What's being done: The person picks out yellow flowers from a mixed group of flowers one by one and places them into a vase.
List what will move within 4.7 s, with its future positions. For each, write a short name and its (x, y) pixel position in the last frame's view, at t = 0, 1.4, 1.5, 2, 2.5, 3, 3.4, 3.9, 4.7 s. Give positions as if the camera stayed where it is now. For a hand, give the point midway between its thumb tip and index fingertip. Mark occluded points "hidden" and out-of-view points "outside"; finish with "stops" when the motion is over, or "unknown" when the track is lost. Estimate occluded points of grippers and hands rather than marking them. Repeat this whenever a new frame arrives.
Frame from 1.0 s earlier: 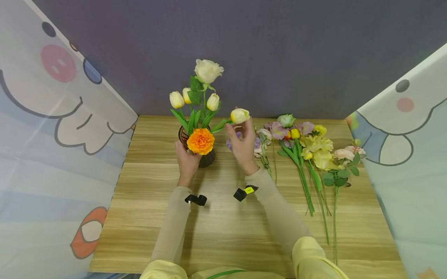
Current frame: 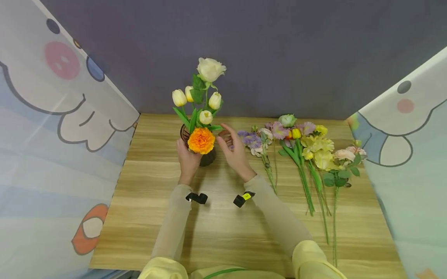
short white tulip: (204, 122) (204, 121) (204, 121) (204, 120) (202, 118) (202, 117) (202, 115) (200, 114) (197, 114)
bright yellow tulip: (300, 152) (300, 152) (300, 152) (299, 152) (300, 150) (305, 138) (315, 127) (319, 113) (274, 97)
left hand: (193, 140) (195, 138) (196, 140) (196, 144) (197, 146) (197, 144) (199, 142) (201, 140) (206, 139)
right hand: (218, 131) (309, 172) (308, 173) (307, 172) (307, 171) (309, 160) (307, 149) (290, 135) (243, 117)

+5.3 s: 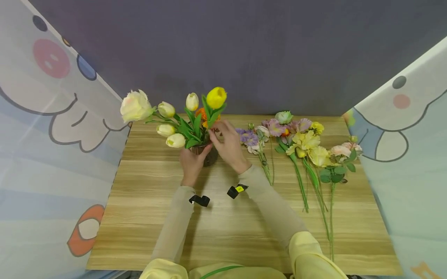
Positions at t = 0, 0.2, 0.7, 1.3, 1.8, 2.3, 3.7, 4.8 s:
bright yellow tulip: (212, 115) (207, 139) (204, 134) stops
orange-yellow tulip: (290, 149) (290, 149) (290, 149) (290, 149) (290, 149) (290, 149) (292, 154) (313, 117)
right hand: (209, 129) (209, 131) (223, 140) (260, 154) (281, 165) (283, 168) (304, 171) (287, 139)

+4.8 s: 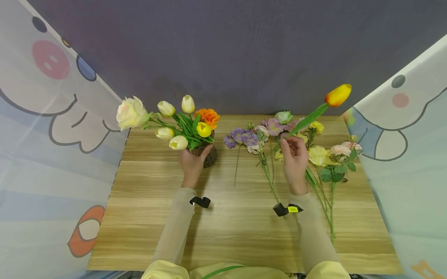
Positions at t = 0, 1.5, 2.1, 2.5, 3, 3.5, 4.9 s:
orange-yellow tulip: (312, 117) (211, 119) stops
right hand: (286, 140) (225, 142) (260, 158) (283, 164) (302, 169) (313, 172) (318, 169)

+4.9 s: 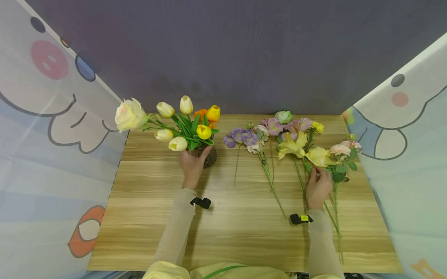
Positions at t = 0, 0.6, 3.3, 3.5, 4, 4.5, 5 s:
ruffled pale yellow iris: (293, 146) (321, 123) hidden (226, 136) stops
right hand: (318, 169) (321, 146) unknown

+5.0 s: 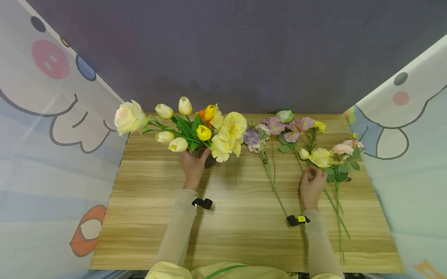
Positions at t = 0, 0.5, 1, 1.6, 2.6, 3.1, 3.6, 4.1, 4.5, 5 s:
long-stemmed cream tulip: (316, 177) (316, 177) (314, 176) (311, 145) (292, 149) (287, 153) (249, 140) (206, 145) stops
right hand: (313, 170) (318, 172) (315, 171) (316, 147) (301, 147) (295, 152) (256, 139) (207, 143) (206, 146) (229, 158)

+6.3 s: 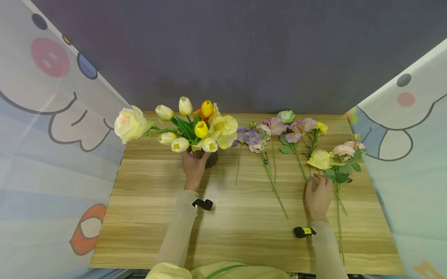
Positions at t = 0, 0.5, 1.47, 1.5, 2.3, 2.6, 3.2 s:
right hand: (317, 179) (325, 184) (321, 188) (321, 188) (315, 182) (310, 179) (303, 178)

